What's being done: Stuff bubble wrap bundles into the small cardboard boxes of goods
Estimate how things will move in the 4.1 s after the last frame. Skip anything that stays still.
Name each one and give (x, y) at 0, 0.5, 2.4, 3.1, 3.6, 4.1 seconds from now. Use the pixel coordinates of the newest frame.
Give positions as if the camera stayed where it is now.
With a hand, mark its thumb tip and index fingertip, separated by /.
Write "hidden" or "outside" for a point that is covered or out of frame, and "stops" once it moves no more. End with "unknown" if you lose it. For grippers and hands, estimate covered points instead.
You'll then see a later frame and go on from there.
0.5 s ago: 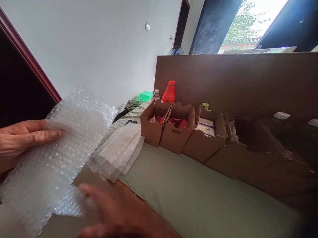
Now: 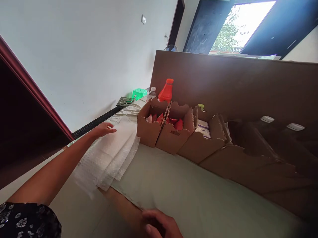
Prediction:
bubble wrap strip: (97, 162) hidden (111, 145) hidden hidden hidden
right hand: (141, 225)/(136, 213) (138, 167)/(138, 160) (137, 186)/(133, 177) outside outside unknown

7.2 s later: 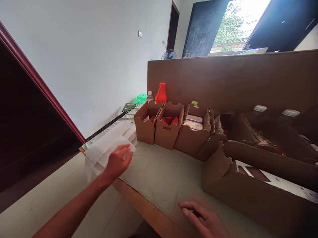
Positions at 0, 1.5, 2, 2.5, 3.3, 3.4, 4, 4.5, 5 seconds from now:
small cardboard box with white carton: (261, 185) (261, 185) (261, 185) (305, 211) outside stops
bubble wrap strip: (107, 151) hidden hidden (181, 215) (231, 230) (225, 213) outside outside (204, 211)
right hand: (184, 209)/(181, 214) (124, 145)/(124, 140) outside outside (238, 186)/(234, 181) (239, 186)/(235, 180) (224, 199)/(217, 185) outside outside/(226, 223)

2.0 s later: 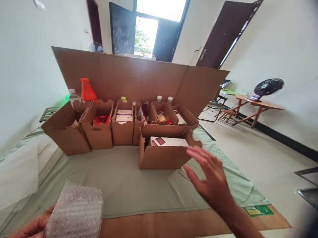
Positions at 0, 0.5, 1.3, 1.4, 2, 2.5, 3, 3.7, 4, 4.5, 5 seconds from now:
small cardboard box with white carton: (168, 148) (178, 147) (187, 145) stops
bubble wrap strip: hidden (112, 206) (146, 187) (143, 177) (147, 202) (143, 209) (139, 182) (139, 182) (138, 178) (137, 184) (138, 188)
right hand: (183, 163)/(180, 152) (203, 147)/(203, 151) (147, 153)/(146, 151) (147, 153)/(147, 149) (147, 165)/(144, 157) (158, 232)/(148, 223) (153, 194)/(151, 180) (150, 201)/(143, 198) (150, 202)/(143, 199) (148, 201)/(142, 196) (146, 200)/(140, 195)

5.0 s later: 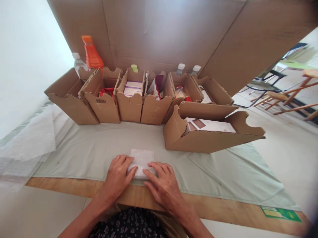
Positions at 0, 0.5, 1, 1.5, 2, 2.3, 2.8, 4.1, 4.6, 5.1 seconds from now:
small cardboard box with white carton: (210, 129) (210, 129) (210, 129) (210, 129) (210, 129) (210, 129) (206, 136) (289, 182) (281, 181) (257, 119)
bubble wrap strip: (142, 164) (139, 171) (227, 163) (194, 115) (191, 132) (195, 126) (179, 130) (237, 141) (243, 133) hidden
left hand: (134, 166)/(134, 160) (141, 178)/(144, 171) (153, 187)/(155, 174) (147, 180)/(152, 176) (148, 180)/(155, 177) (153, 170)/(157, 159) (180, 159)/(178, 135) (220, 164)/(224, 145) (222, 147)/(225, 132) (180, 177)/(192, 166)
right hand: (149, 176)/(143, 171) (151, 180)/(147, 170) (234, 158)/(237, 145) (199, 112)/(193, 103) (187, 123)/(188, 129) (267, 116)/(253, 116) (233, 146)/(234, 136) (293, 223)/outside (268, 205)/(311, 200) (242, 132)/(289, 132)

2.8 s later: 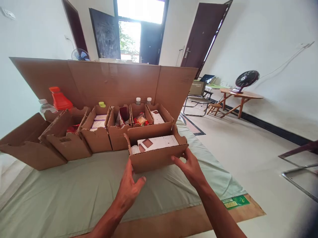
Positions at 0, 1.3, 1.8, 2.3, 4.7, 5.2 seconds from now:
small cardboard box with white carton: (156, 149) (212, 169) (211, 169) (190, 128) hidden hidden
bubble wrap strip: (135, 149) (179, 147) (183, 140) hidden hidden hidden
bubble wrap strip: hidden hidden hidden hidden outside (23, 181)
left hand: (141, 175)/(136, 154) (174, 169)/(174, 152) (175, 154)/(175, 142) (155, 195)/(162, 178) outside (29, 207)/(39, 199)
right hand: (172, 152)/(174, 144) (225, 201)/(242, 192) (213, 193)/(233, 178) (185, 139)/(208, 132) unknown

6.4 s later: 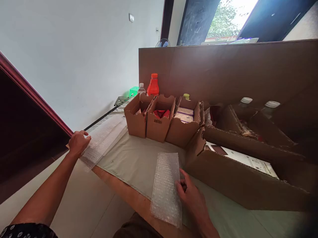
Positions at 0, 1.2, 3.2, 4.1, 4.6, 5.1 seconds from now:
bubble wrap strip: (167, 188) (166, 185) (223, 235) (231, 233) (222, 227) (195, 228)
stack of bubble wrap sheets: (102, 139) (100, 135) (116, 146) stops
left hand: (90, 136)/(88, 136) (107, 146)/(107, 148) unknown
right hand: (179, 181)/(178, 171) (172, 180)/(171, 174) (223, 223)/(228, 229) outside outside outside

